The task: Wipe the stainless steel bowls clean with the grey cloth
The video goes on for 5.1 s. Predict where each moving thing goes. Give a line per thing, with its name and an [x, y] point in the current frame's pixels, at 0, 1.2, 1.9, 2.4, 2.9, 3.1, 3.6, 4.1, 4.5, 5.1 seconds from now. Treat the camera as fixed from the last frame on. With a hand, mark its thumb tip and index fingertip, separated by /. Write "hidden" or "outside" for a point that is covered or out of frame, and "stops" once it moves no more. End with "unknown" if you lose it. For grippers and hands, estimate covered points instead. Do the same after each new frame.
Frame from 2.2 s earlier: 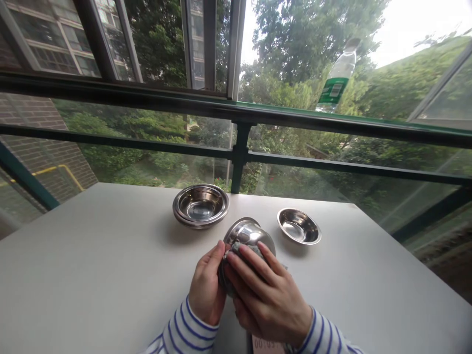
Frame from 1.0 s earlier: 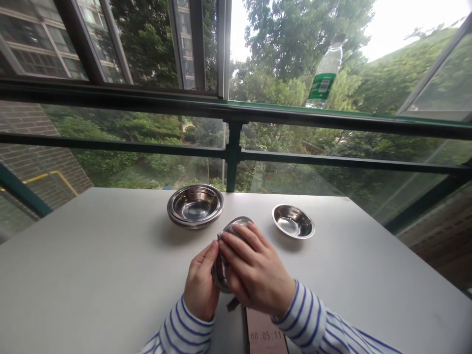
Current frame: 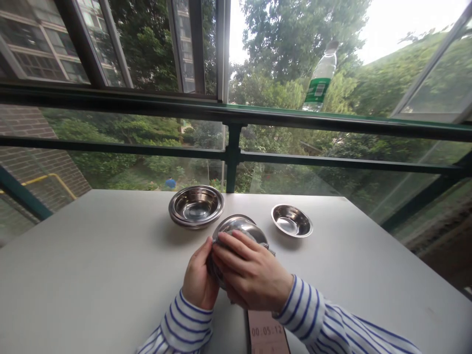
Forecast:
stainless steel bowl: [238, 251] [235, 250] [235, 246] [233, 254] [231, 251] [232, 251] [225, 247] [230, 243] [232, 250] [238, 254]
grey cloth: [236, 254] [246, 253] [235, 248] [239, 239] [247, 248] [253, 251] [253, 258] [236, 254] [257, 248] [254, 250]
left hand: [215, 238]/[224, 233] [206, 240]/[214, 227] [209, 241]/[219, 236] [216, 241]/[221, 239] [210, 239]/[216, 237] [208, 238]/[215, 234] [199, 238]/[206, 225] [201, 239]/[211, 225] [206, 239]/[212, 227] [218, 239]/[228, 231]
right hand: [225, 285]/[211, 261] [245, 285]/[229, 268] [224, 278]/[211, 250] [231, 248]/[226, 227] [245, 235]/[237, 218] [252, 237]/[244, 218] [254, 256]/[253, 226] [228, 290]/[212, 277] [258, 237]/[249, 213] [253, 230]/[244, 217]

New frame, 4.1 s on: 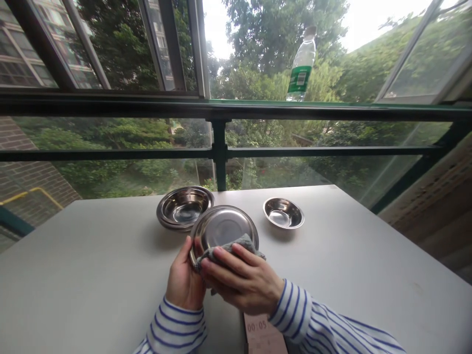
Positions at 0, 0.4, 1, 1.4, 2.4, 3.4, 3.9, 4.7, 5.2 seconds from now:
stainless steel bowl: [224, 242] [227, 249] [232, 252] [231, 246] [223, 247] [228, 251] [227, 244] [222, 244] [220, 245]
grey cloth: [230, 253] [250, 244] [248, 246] [234, 241] [249, 254] [225, 236] [233, 248] [224, 243] [242, 234]
left hand: [194, 240]/[204, 226] [199, 240]/[205, 227] [211, 239]/[221, 231] [206, 242]/[213, 232] [194, 239]/[201, 226] [206, 239]/[214, 230] [203, 239]/[212, 231] [197, 241]/[206, 227] [189, 239]/[196, 225]
right hand: [224, 289]/[206, 278] [250, 233]/[240, 210] [245, 227]/[236, 215] [213, 275]/[202, 250] [251, 250]/[249, 222] [221, 221]/[216, 217] [220, 279]/[204, 261] [212, 274]/[200, 245] [240, 221]/[231, 210]

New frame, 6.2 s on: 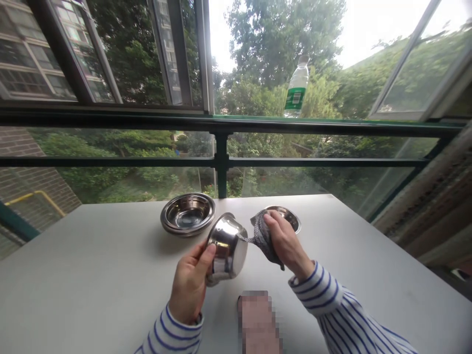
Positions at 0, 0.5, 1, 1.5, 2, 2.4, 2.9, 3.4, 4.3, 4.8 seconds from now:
stainless steel bowl: [226, 249] [222, 255] [229, 267] [233, 271] [244, 277] [242, 271] [235, 264] [231, 261] [233, 256] [230, 253]
grey cloth: [265, 239] [275, 261] [280, 262] [256, 244] [226, 254] [221, 252] [208, 255] [205, 264] [212, 255] [211, 266]
left hand: [216, 246]/[220, 238] [235, 280]/[246, 266] [249, 306]/[254, 282] [208, 258]/[212, 266] [219, 274]/[218, 258] [218, 273]/[220, 259] [212, 270]/[212, 257] [209, 269]/[209, 256] [209, 267]/[203, 251] [209, 266]/[201, 249]
right hand: [266, 216]/[260, 222] [275, 252]/[270, 232] [280, 249]/[275, 239] [264, 254]/[255, 238] [232, 258]/[223, 247] [226, 260]/[218, 256] [216, 263]/[207, 263] [214, 271]/[207, 276] [218, 266]/[211, 269] [224, 275]/[217, 274]

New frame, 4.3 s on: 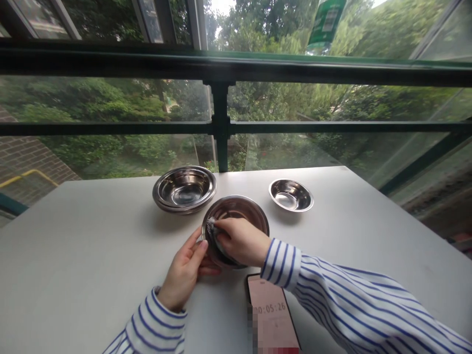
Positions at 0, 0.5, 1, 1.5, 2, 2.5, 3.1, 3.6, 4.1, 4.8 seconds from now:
stainless steel bowl: [236, 231] [233, 228] [228, 228] [228, 234] [236, 234] [237, 235] [235, 229] [240, 229] [237, 228] [225, 223]
grey cloth: [214, 231] [214, 240] [213, 244] [230, 201] [229, 195] [214, 206] [210, 246] [221, 256] [244, 248] [254, 229]
left hand: [212, 243]/[204, 226] [212, 242]/[202, 225] [208, 241]/[197, 226] [210, 239]/[204, 226] [215, 239]/[212, 227] [214, 238]/[214, 227] [199, 232]/[213, 225] [213, 238]/[212, 224] [214, 240]/[208, 224] [204, 237]/[199, 223]
right hand: [221, 241]/[214, 244] [227, 249]/[220, 248] [224, 253]/[216, 256] [227, 222]/[230, 226] [233, 205]/[223, 199] [219, 222]/[208, 219] [223, 253]/[208, 256] [234, 264]/[217, 268] [244, 271]/[242, 274] [261, 244]/[250, 242]

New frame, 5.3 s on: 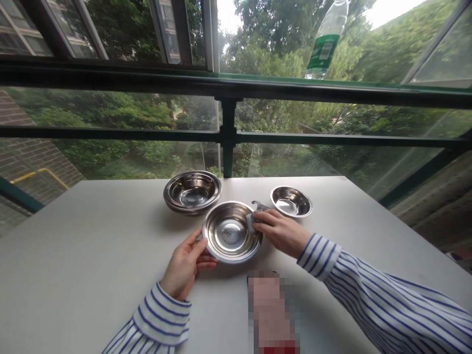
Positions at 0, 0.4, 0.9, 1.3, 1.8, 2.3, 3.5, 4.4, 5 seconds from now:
stainless steel bowl: [232, 232] [236, 236] [238, 235] [243, 236] [241, 237] [243, 241] [240, 236] stops
grey cloth: [257, 217] [242, 204] [233, 211] [227, 248] [227, 231] [228, 212] [219, 224] [218, 248] [215, 255]
left hand: [211, 240]/[206, 226] [215, 241]/[211, 228] [218, 242]/[211, 228] [221, 245]/[215, 228] [220, 244]/[215, 229] [222, 245]/[220, 231] [208, 234]/[218, 231] [209, 234]/[218, 230] [216, 240]/[212, 228]
right hand: [263, 230]/[252, 227] [243, 218]/[243, 218] [234, 228]/[236, 229] [235, 254]/[231, 251] [232, 236]/[227, 233] [232, 215]/[223, 209] [219, 229]/[212, 226] [222, 257]/[213, 257] [226, 268]/[216, 265]

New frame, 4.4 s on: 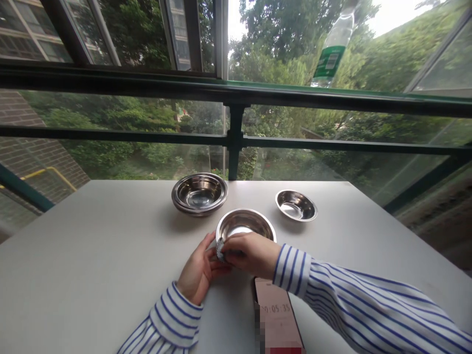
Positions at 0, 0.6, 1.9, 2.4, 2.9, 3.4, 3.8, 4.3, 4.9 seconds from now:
stainless steel bowl: [246, 237] [242, 237] [245, 237] [244, 239] [244, 239] [244, 241] [248, 244] [248, 247] [243, 243]
grey cloth: [223, 251] [219, 258] [223, 239] [246, 250] [240, 230] [229, 245] [242, 217] [240, 216] [246, 214]
left hand: [213, 236]/[222, 233] [221, 243]/[216, 230] [223, 245]/[217, 231] [223, 243]/[217, 230] [224, 243]/[218, 230] [223, 242]/[222, 231] [226, 245]/[224, 234] [226, 244]/[225, 234] [221, 243]/[220, 234]
right hand: [227, 259]/[218, 259] [230, 270]/[220, 268] [227, 244]/[222, 241] [248, 260]/[242, 262] [235, 237]/[233, 231] [233, 251]/[219, 239] [240, 219]/[235, 216] [242, 219]/[238, 218] [248, 220]/[241, 215]

